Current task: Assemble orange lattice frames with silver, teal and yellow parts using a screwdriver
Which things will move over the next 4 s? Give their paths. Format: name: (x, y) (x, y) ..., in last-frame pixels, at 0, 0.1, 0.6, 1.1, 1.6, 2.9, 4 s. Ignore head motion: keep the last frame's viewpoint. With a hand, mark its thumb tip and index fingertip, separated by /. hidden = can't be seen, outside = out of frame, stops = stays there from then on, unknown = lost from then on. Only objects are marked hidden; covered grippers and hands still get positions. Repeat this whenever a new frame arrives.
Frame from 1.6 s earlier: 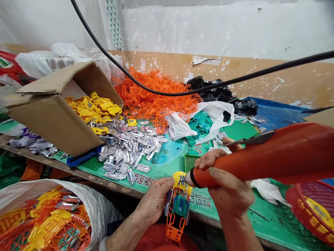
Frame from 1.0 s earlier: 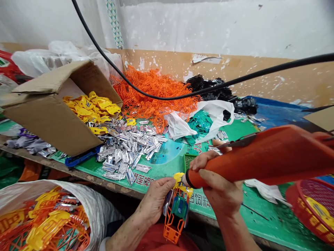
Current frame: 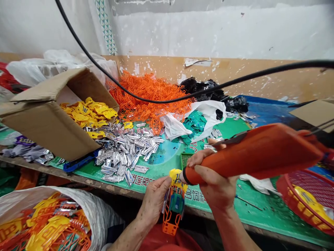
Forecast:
orange electric screwdriver: (250, 155) (266, 148) (255, 142) (267, 127) (277, 112) (263, 108) (245, 167)
assembled yellow, teal and orange toy car body: (175, 202) (173, 198) (175, 203) (177, 202) (177, 212) (170, 226) (175, 219)
left hand: (174, 178)/(177, 181) (173, 178)/(176, 179) (173, 180)/(171, 185) (177, 180)/(173, 186) (176, 187)/(173, 190) (172, 195)/(174, 197) (178, 190)/(179, 194)
right hand: (195, 164)/(210, 144) (206, 159)/(221, 140) (214, 150)/(218, 151) unknown

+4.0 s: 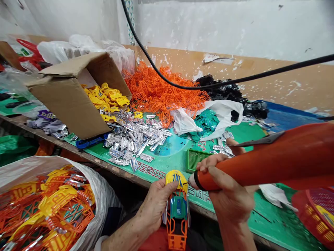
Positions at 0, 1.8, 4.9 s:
orange electric screwdriver: (274, 162) outside hidden
assembled yellow, teal and orange toy car body: (177, 209) (159, 197) (44, 194)
left hand: (184, 181)/(184, 186) (173, 179)/(164, 188) (69, 208)/(72, 197)
right hand: (210, 164)/(229, 141) (215, 168)/(243, 147) (116, 164)/(107, 165)

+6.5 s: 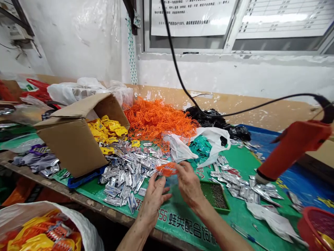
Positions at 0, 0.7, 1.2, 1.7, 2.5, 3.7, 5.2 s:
orange lattice frame: (168, 169) (174, 172) (171, 174) (169, 175) (175, 187) (173, 198) (170, 205)
orange lattice frame: hidden hidden hidden hidden (182, 163) (169, 169) (169, 169)
left hand: (165, 175)/(160, 172) (176, 177)/(166, 173) (177, 175)/(164, 168) (179, 180)/(157, 165) (183, 195)/(174, 173) (165, 201)/(168, 189) (159, 201)/(168, 200)
right hand: (177, 172)/(172, 167) (185, 174)/(180, 176) (183, 180)/(178, 181) (185, 183)/(181, 182) (194, 175)/(189, 179) (192, 168)/(195, 165) (176, 169)/(179, 166)

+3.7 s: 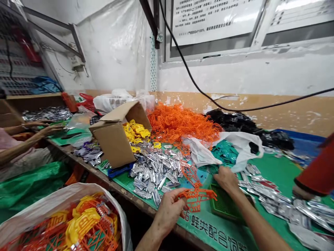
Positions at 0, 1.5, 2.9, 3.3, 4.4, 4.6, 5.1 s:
orange lattice frame: (196, 198) (194, 203) (199, 212) (199, 214) (206, 217) stops
left hand: (188, 198)/(190, 189) (183, 198)/(191, 198) (203, 208)/(202, 202) (203, 207)/(202, 203) (207, 207)/(209, 205) (206, 207)/(208, 205) (215, 220)/(213, 210)
right hand: (215, 173)/(218, 171) (198, 172)/(201, 169) (205, 224)/(200, 207) (208, 228)/(203, 207) (206, 225)/(207, 204) (206, 225)/(205, 205) (210, 225)/(211, 211)

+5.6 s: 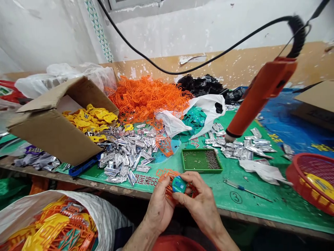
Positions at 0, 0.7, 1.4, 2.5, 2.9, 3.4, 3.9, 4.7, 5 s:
orange electric screwdriver: (258, 98) (258, 98) (260, 93) (209, 123) (208, 123) (208, 124) (230, 117) (217, 136) (223, 139)
teal plastic canopy part: (179, 185) (178, 187) (178, 186) (178, 181) stops
left hand: (172, 174)/(176, 175) (182, 186)/(179, 180) (182, 188)/(179, 182) (182, 182)/(179, 177) stops
right hand: (177, 193)/(176, 181) (200, 187)/(199, 171) (231, 109)/(236, 104) (188, 135)/(192, 135) (188, 136)/(191, 135) (187, 136)/(190, 138) (199, 136)/(205, 131) (189, 155)/(198, 133) (186, 159)/(196, 134)

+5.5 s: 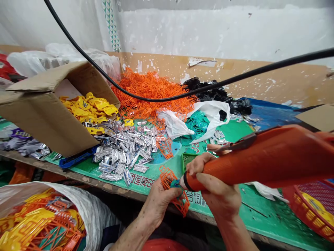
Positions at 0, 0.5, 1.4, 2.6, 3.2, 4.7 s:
orange electric screwdriver: (261, 159) (235, 130) (222, 134) (264, 148) (267, 148) (223, 134)
orange lattice frame: (174, 190) (177, 188) (177, 186) (173, 183) stops
left hand: (185, 190)/(181, 181) (185, 186)/(180, 180) (181, 182)/(177, 176) (177, 178)/(174, 172) stops
right hand: (197, 173)/(210, 149) (203, 137)/(207, 139) (195, 141)/(198, 142) (212, 161)/(222, 138) (210, 161)/(221, 137) (196, 142)/(199, 143)

